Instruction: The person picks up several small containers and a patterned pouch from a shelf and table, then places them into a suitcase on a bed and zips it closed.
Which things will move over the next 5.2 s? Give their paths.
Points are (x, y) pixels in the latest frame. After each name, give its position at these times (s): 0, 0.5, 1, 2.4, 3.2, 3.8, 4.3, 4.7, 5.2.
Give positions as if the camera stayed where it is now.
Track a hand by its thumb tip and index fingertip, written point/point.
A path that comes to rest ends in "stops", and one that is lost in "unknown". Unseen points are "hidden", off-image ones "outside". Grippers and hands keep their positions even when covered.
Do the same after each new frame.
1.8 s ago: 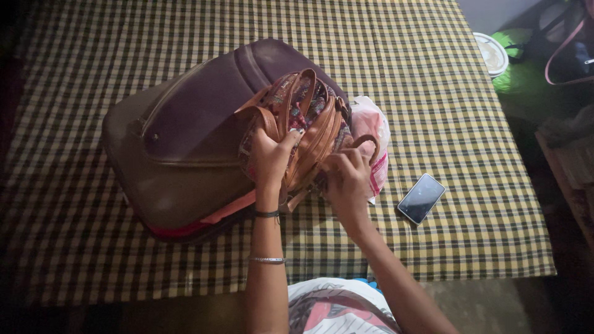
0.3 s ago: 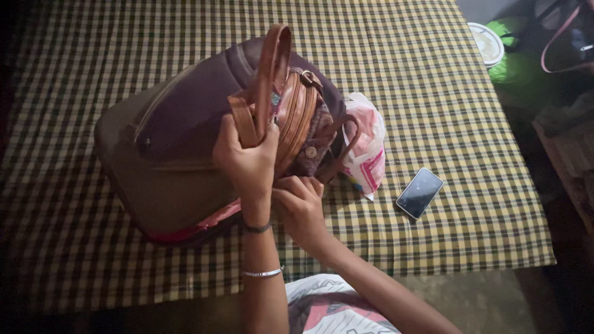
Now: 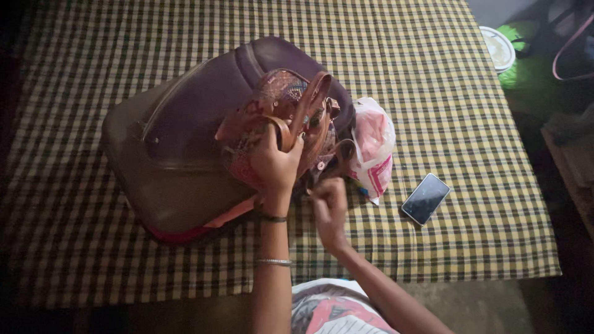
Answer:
patterned handbag with brown straps: (280, 125) (277, 130) (279, 140) stops
small clear bottle with silver cap: hidden hidden (317, 205) (325, 191) (331, 190) (330, 195) (326, 198) (281, 221) (247, 214)
left hand: (302, 133)/(284, 122) (305, 144)/(288, 132) (296, 192)/(279, 183) (308, 189)/(312, 178) (325, 196)/(322, 178) (328, 200)/(319, 184) (323, 206)/(316, 190) (227, 205)/(231, 198) (227, 218)/(227, 205)
right hand: (317, 198)/(319, 192) (318, 190)/(331, 171) (316, 227)/(313, 193) (332, 195)/(327, 181) (347, 187)/(343, 174) (336, 189)/(333, 184) (325, 191)/(329, 181) (276, 221)/(281, 199) (248, 211)/(236, 204)

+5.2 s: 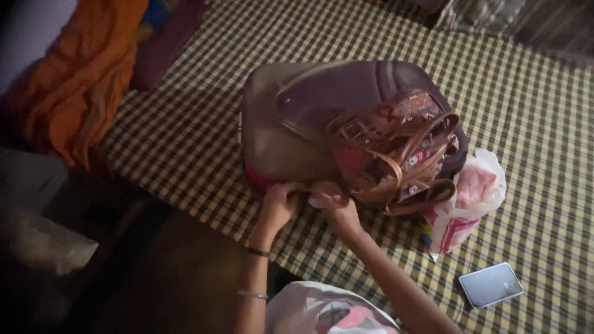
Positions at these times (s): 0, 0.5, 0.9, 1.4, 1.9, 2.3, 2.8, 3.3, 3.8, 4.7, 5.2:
patterned handbag with brown straps: (394, 148) (394, 148) (394, 148) (394, 148) (394, 148) (394, 148) (394, 148) (394, 148) (403, 146) (381, 142) (393, 143)
small clear bottle with silver cap: (317, 199) (318, 192) (301, 199) hidden hidden hidden hidden hidden hidden hidden hidden
left hand: (298, 193)/(303, 182) (292, 199)/(295, 190) (285, 203)/(296, 189) (287, 198)/(295, 185) (288, 210)/(288, 199) (288, 191)/(286, 184) (300, 173)/(299, 153) (332, 169)/(312, 143) (401, 191)/(409, 167) (366, 169)/(374, 148) (393, 216)/(399, 166)
right hand: (319, 196)/(313, 185) (320, 200)/(319, 183) (315, 208)/(301, 189) (302, 216)/(300, 206) (302, 218)/(299, 208) (303, 215)/(298, 203) (309, 200)/(306, 180) (376, 244)/(367, 235) (414, 206)/(410, 196) (390, 171)/(388, 168) (417, 173)/(406, 172)

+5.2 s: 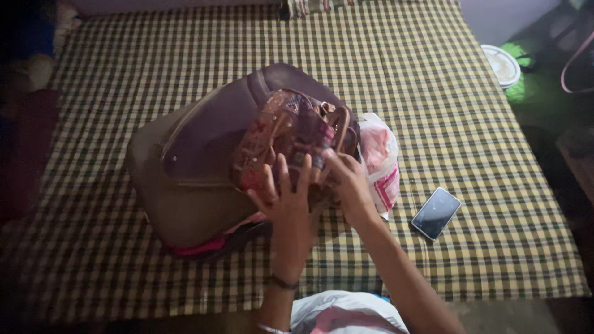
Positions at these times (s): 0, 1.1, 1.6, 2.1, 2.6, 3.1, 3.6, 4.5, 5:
patterned handbag with brown straps: (288, 144) (287, 114) (282, 119) (291, 126) (292, 143) (280, 156) hidden hidden hidden
left hand: (328, 202)/(306, 160) (311, 153)/(297, 119) (307, 158)/(289, 131) (310, 164)/(292, 140) (305, 192)/(285, 171) (359, 263)/(355, 249) (468, 307)/(451, 319) outside outside
right hand: (329, 155)/(323, 157) (304, 117)/(317, 92) (305, 140)/(310, 114) (309, 150)/(317, 124) (320, 197)/(329, 163) (394, 264)/(398, 261) (488, 305)/(500, 291) outside outside

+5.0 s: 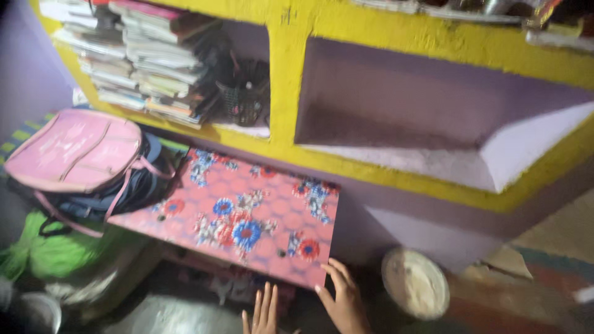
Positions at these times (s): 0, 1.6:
right hand: (319, 287)/(326, 265) (238, 129)/(242, 128)

